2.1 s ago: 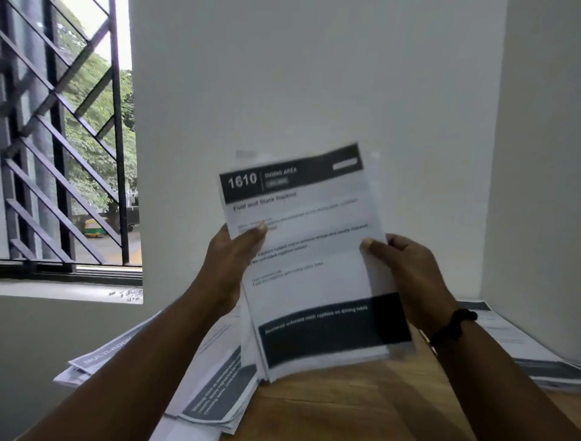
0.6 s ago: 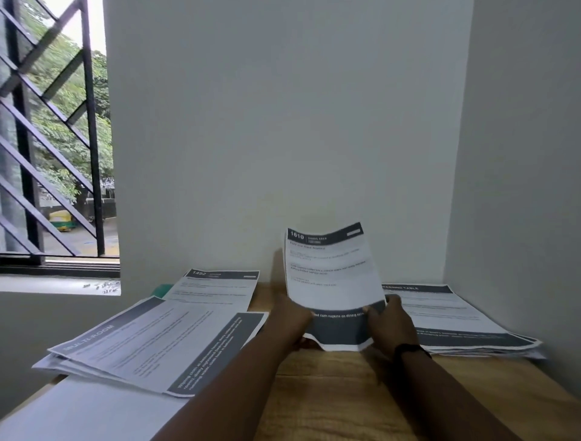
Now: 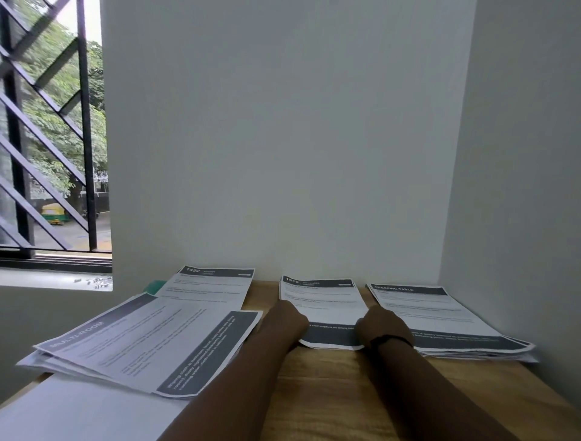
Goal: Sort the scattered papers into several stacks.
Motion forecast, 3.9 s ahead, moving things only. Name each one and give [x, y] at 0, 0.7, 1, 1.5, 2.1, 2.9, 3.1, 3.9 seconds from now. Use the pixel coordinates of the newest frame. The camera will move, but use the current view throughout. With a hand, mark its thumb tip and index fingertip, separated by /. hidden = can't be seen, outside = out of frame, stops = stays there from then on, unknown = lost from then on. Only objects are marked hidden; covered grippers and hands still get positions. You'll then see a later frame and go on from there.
paper stack headed Multi-Room: [150, 344] [150, 344] [150, 344] [150, 344] [140, 338] [314, 247] [349, 250] [350, 275]
left hand: [294, 319]/[294, 322] [306, 314]/[286, 295] [288, 268]/[271, 262] [94, 332]/[74, 337] [90, 307]/[88, 307] [261, 147]/[248, 113] [298, 213]/[288, 203] [304, 233]/[300, 227]
right hand: [365, 321]/[369, 319] [363, 312]/[376, 312] [334, 286]/[349, 291] [246, 320]/[253, 328] [236, 327]/[238, 324] [354, 221]/[355, 217] [380, 235]/[382, 229] [389, 248]/[386, 241]

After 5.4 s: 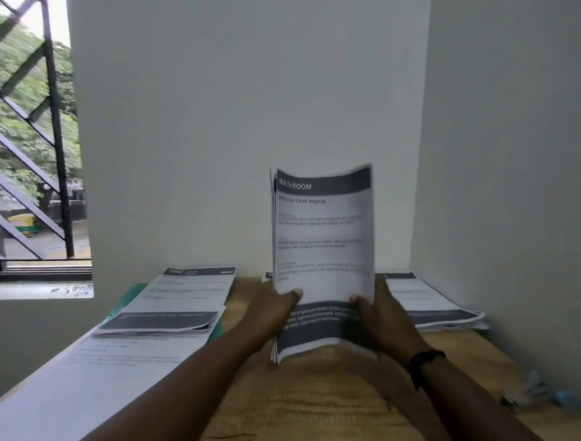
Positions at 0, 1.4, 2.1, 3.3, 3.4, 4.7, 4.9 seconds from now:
paper stack headed Multi-Room: [323, 259] [443, 332] stops
paper stack headed 1492 Kitchen: [177, 298] [177, 298] [177, 298] [179, 297] [181, 284] [288, 264] [296, 260]
left hand: [301, 288]/[299, 283] [335, 300]/[313, 303] [104, 314]/[92, 319] [158, 307]/[136, 298] [157, 299]/[133, 292] [267, 288]/[266, 280] [269, 282]/[270, 276]
right hand: [354, 291]/[357, 279] [386, 292]/[395, 288] [222, 307]/[226, 310] [212, 282]/[213, 285] [215, 273]/[213, 274] [313, 281]/[312, 276] [318, 279]/[319, 276]

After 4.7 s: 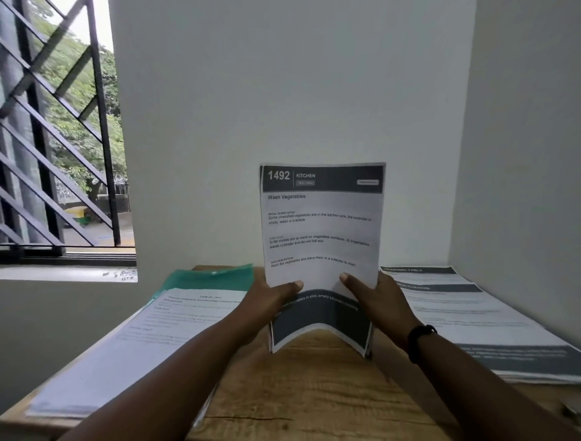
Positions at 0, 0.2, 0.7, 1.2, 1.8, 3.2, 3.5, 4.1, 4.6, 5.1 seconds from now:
paper stack headed 1492 Kitchen: [321, 253] [330, 249] [343, 290] [359, 326] [350, 328] [361, 332] stops
plain white paper stack headed Task ID: [136, 346] [136, 346] [136, 346] [136, 346] [136, 346] [187, 262] [212, 263] [230, 271] [329, 258] [401, 243]
left hand: [300, 277]/[299, 269] [302, 270]/[303, 265] [313, 286]/[305, 275] [324, 326]/[316, 313] [297, 306]/[274, 297] [146, 275]/[152, 260] [198, 271]/[198, 261] [196, 306]/[199, 295] [279, 256]/[279, 251] [340, 250]/[340, 255]
right hand: [347, 271]/[345, 266] [352, 269]/[353, 266] [383, 303]/[390, 289] [410, 331]/[409, 325] [375, 312]/[382, 311] [234, 268]/[231, 260] [250, 272]/[249, 261] [257, 279]/[254, 278] [419, 214]/[406, 216] [476, 260]/[474, 257]

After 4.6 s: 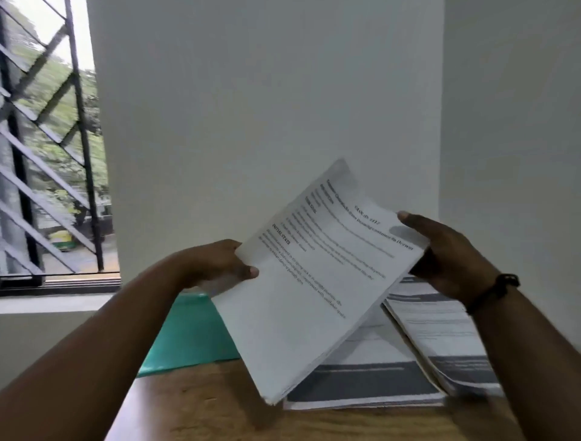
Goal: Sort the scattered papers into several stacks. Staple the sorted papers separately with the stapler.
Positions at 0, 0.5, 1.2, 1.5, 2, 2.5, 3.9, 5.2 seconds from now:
plain white paper stack headed Task ID: [313, 277] [387, 256] [390, 303] [387, 309] [387, 309] [387, 309] [391, 304] [378, 246]
small blue and metal stapler: outside outside outside outside outside [569, 358] [460, 289] [465, 267]
left hand: [264, 277]/[265, 271] [328, 265]/[329, 270] [343, 297]/[326, 287] [443, 307]/[419, 295] outside [546, 371]/[529, 361] [423, 303]/[404, 297] [378, 279]/[370, 291]
right hand: [400, 227]/[389, 229] [463, 269]/[461, 265] [456, 298]/[470, 302] [559, 316]/outside outside [518, 325]/[512, 335] [450, 304]/[450, 292] [434, 267]/[436, 267]

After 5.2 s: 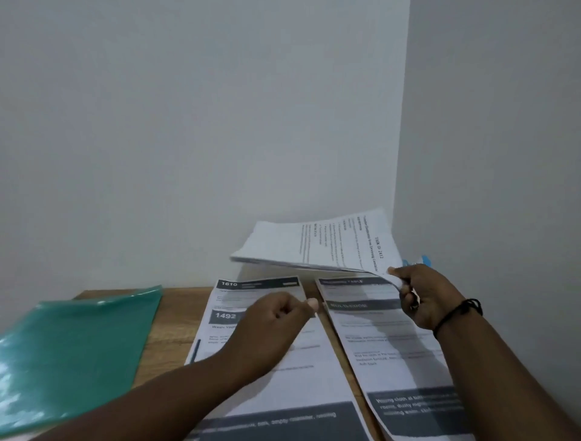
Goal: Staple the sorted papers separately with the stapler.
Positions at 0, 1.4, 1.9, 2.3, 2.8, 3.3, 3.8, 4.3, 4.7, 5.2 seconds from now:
plain white paper stack headed Task ID: [322, 246] [239, 257] [257, 259] [248, 242] [266, 254] [287, 250] [286, 251] [252, 251] [208, 261] [210, 265]
small blue and metal stapler: [418, 277] [315, 280] [314, 292] [325, 277] [343, 276] [345, 281] [345, 277] [322, 300] [265, 320] [283, 311]
left hand: [312, 296]/[303, 309] [204, 268]/[207, 253] [221, 297]/[222, 286] [206, 290]/[212, 273] [186, 256]/[195, 239] [255, 293]/[260, 271] [244, 314]/[254, 275] [239, 317]/[244, 264] [235, 291]/[225, 241] [239, 274]/[227, 243]
right hand: [384, 273]/[385, 273] [297, 279]/[303, 280] [297, 284]/[304, 290] [306, 266]/[312, 277] [321, 268]/[322, 272] [323, 268]/[332, 276] [321, 266]/[327, 271] [301, 268]/[300, 286] [261, 293]/[246, 308] [260, 286]/[264, 283]

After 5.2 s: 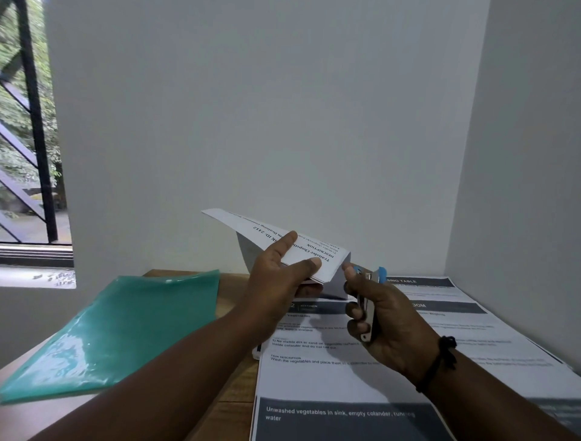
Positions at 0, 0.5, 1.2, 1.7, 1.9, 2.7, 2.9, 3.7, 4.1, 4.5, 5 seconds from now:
plain white paper stack headed Task ID: [290, 250] [295, 255] [298, 261] [297, 259] [296, 250] [295, 243] [302, 246] [299, 243] [299, 245] [300, 245] [288, 225]
small blue and metal stapler: [369, 300] [361, 311] [361, 314] [362, 313] [354, 312] [342, 304] [341, 301] [337, 305] [338, 305] [339, 306] [385, 303]
left hand: [319, 261]/[301, 231] [317, 266]/[301, 242] [318, 266]/[303, 247] [313, 272]/[299, 246] [312, 273]/[298, 233] [321, 274]/[302, 216] [326, 277]/[312, 221] [316, 272]/[309, 218] [315, 268]/[311, 220] [306, 255]/[307, 219] [268, 232]/[268, 194]
right hand: [340, 274]/[339, 272] [329, 291]/[325, 279] [331, 284]/[329, 294] [333, 269]/[325, 286] [346, 278]/[327, 293] [351, 286]/[322, 280] [346, 285]/[321, 284] [337, 288]/[318, 288] [333, 282]/[320, 287] [331, 283]/[315, 286] [408, 241]/[358, 265]

